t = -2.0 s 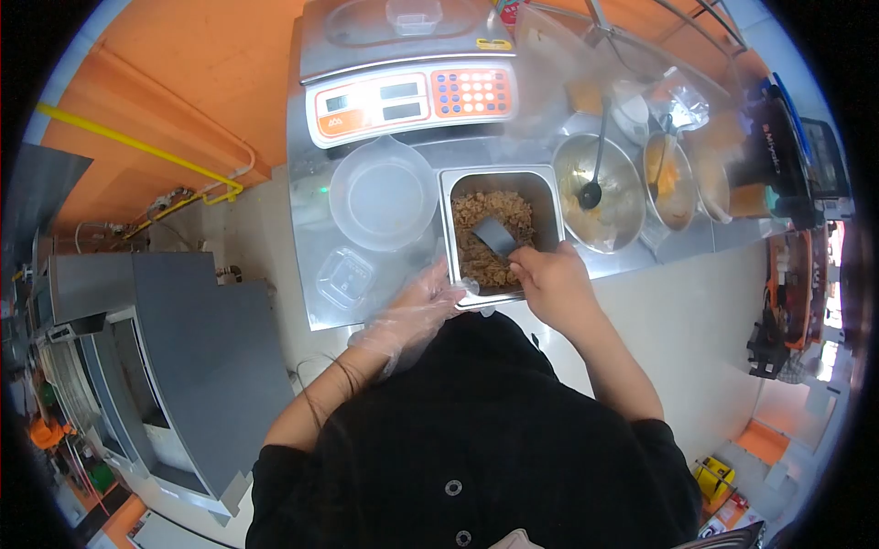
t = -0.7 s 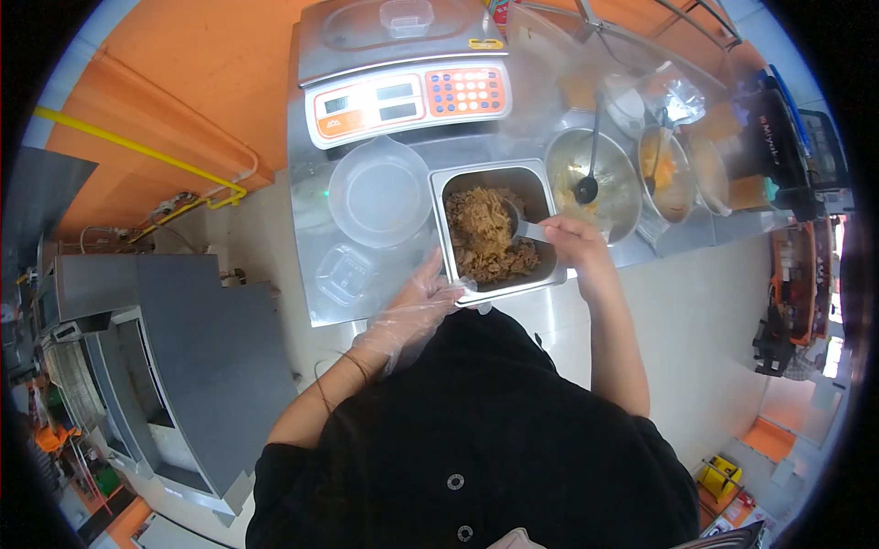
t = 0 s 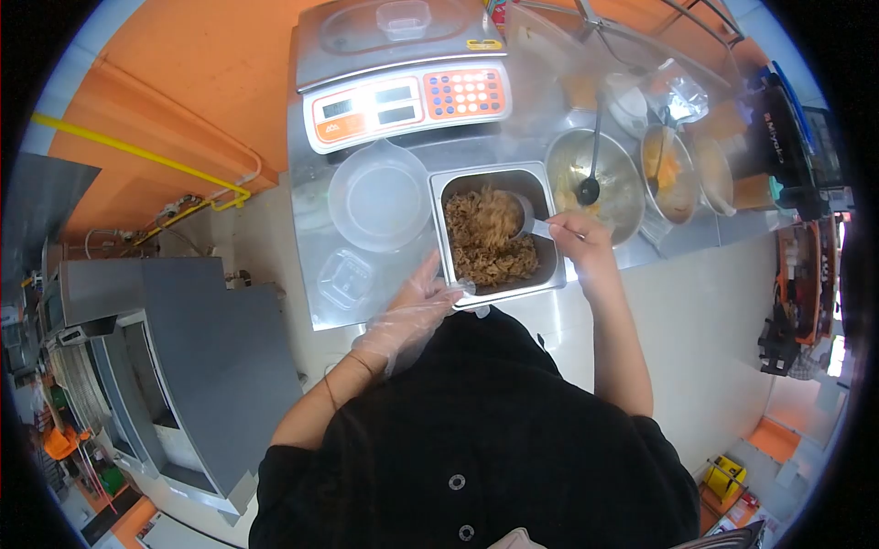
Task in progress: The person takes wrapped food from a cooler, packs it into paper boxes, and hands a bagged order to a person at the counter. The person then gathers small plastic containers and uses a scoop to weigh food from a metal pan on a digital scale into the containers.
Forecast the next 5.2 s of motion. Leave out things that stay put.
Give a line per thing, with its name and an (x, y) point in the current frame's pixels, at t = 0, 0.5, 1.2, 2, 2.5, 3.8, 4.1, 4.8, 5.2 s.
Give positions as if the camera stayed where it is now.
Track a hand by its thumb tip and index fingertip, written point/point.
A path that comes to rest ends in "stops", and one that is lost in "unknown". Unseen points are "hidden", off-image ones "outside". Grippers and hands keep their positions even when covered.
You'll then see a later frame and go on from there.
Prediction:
gray measuring scoop: (519, 217) (535, 196) (541, 150) (418, 5) outside (524, 108) (508, 160) stops
rectangular metal pan of meat: (496, 231) (498, 214) (498, 192) stops
left hand: (464, 294)/(443, 243) (455, 268)/(432, 230) (437, 273)/(429, 238) (239, 303)/(240, 284) (246, 292)/(249, 271) (240, 269)/(252, 251) (265, 227)/(276, 210) (263, 248)/(273, 230) (268, 245)/(276, 226)
right hand: (554, 228)/(545, 231) (572, 218)/(562, 216) (590, 169)/(580, 168) (430, 6)/(436, 3) outside (584, 116)/(577, 115) (547, 180)/(542, 175) (543, 185)/(540, 181) (554, 170)/(550, 164)

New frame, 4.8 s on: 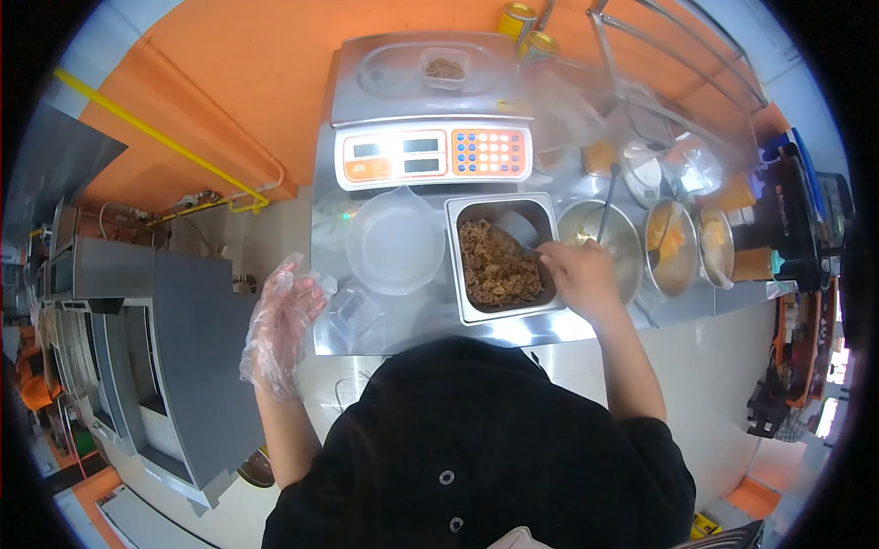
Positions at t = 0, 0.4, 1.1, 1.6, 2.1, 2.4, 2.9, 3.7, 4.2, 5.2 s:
gray measuring scoop: (518, 231) (522, 229) (471, 45) (481, 40) (525, 59) (515, 203) (512, 258) (512, 258) (512, 258) (504, 254)
small clear plastic container: (444, 70) (444, 70) (444, 70) (444, 70) (444, 70) (444, 70) (452, 70) (330, 247) stops
small clear plastic container: (353, 314) (353, 314) (353, 314) (353, 314) (353, 314) (353, 314) (353, 314) (353, 314) (341, 313) (417, 76)
left hand: (284, 281)/(294, 262) (290, 279)/(298, 259) (254, 292)/(265, 272) (256, 291)/(269, 270) (253, 297)/(262, 278) (292, 214)/(294, 184) (461, 87)/(469, 39) (328, 263)/(310, 216) (323, 309)/(328, 299) (387, 271)/(387, 245)
right hand: (547, 259)/(545, 255) (559, 247)/(557, 239) (490, 50)/(492, 47) (501, 45)/(502, 46) (581, 78)/(569, 77) (566, 219)/(562, 212) (588, 312)/(596, 285) (565, 285)/(554, 279) (541, 274)/(529, 266) (537, 263)/(544, 261)

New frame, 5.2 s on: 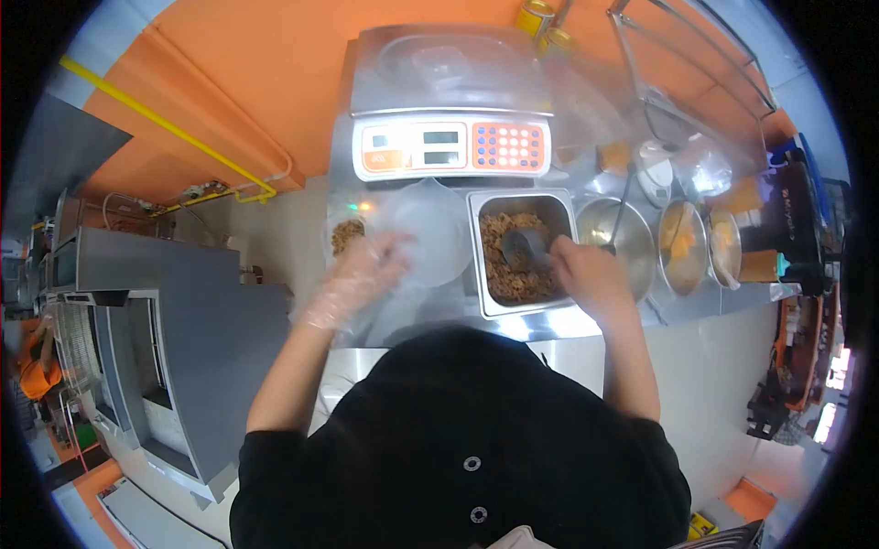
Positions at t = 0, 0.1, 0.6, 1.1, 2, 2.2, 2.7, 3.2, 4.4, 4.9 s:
gray measuring scoop: (525, 248) (525, 237) (511, 278) (510, 265) (501, 247) (503, 251) (496, 245) (543, 245) (462, 53) (492, 33)
left hand: (411, 263)/(409, 237) (447, 302)/(445, 275) (499, 304)/(491, 260) (497, 306)/(494, 256) (503, 322)/(500, 277) (503, 322)/(498, 278) (505, 321)/(498, 274) (499, 313)/(473, 249) (205, 308)/(212, 270) (213, 305)/(220, 269)
right hand: (559, 258)/(565, 257) (555, 254)/(559, 251) (536, 288)/(537, 291) (540, 270)/(536, 268) (520, 269)/(518, 266) (532, 265)/(528, 262) (511, 278)/(511, 274) (579, 268)/(569, 264) (491, 62)/(479, 50) (529, 38)/(523, 40)

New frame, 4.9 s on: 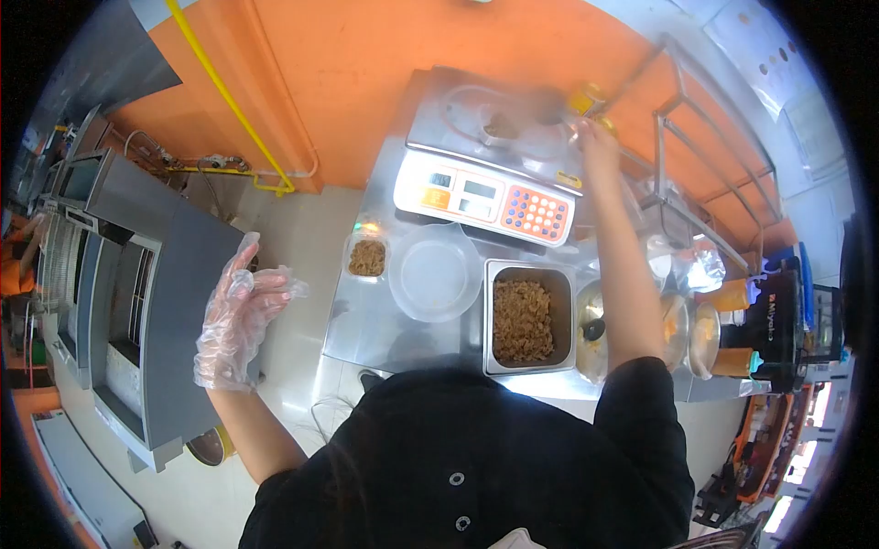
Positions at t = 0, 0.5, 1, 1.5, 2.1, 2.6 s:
gray measuring scoop: (549, 107) (547, 288) (523, 325) stops
small clear plastic container: (500, 129) (500, 129) (516, 132) (409, 169) (347, 318) (373, 331)
left hand: (245, 280)/(252, 247) (306, 250)/(299, 220) (528, 144)/(531, 84) (421, 204)/(445, 124) (324, 343)/(312, 283) (341, 292)/(332, 222)
right hand: (584, 124)/(577, 123) (594, 307)/(590, 299) (574, 368)/(574, 348) (585, 369)/(579, 355) (389, 347)/(390, 336) (396, 340)/(395, 336)

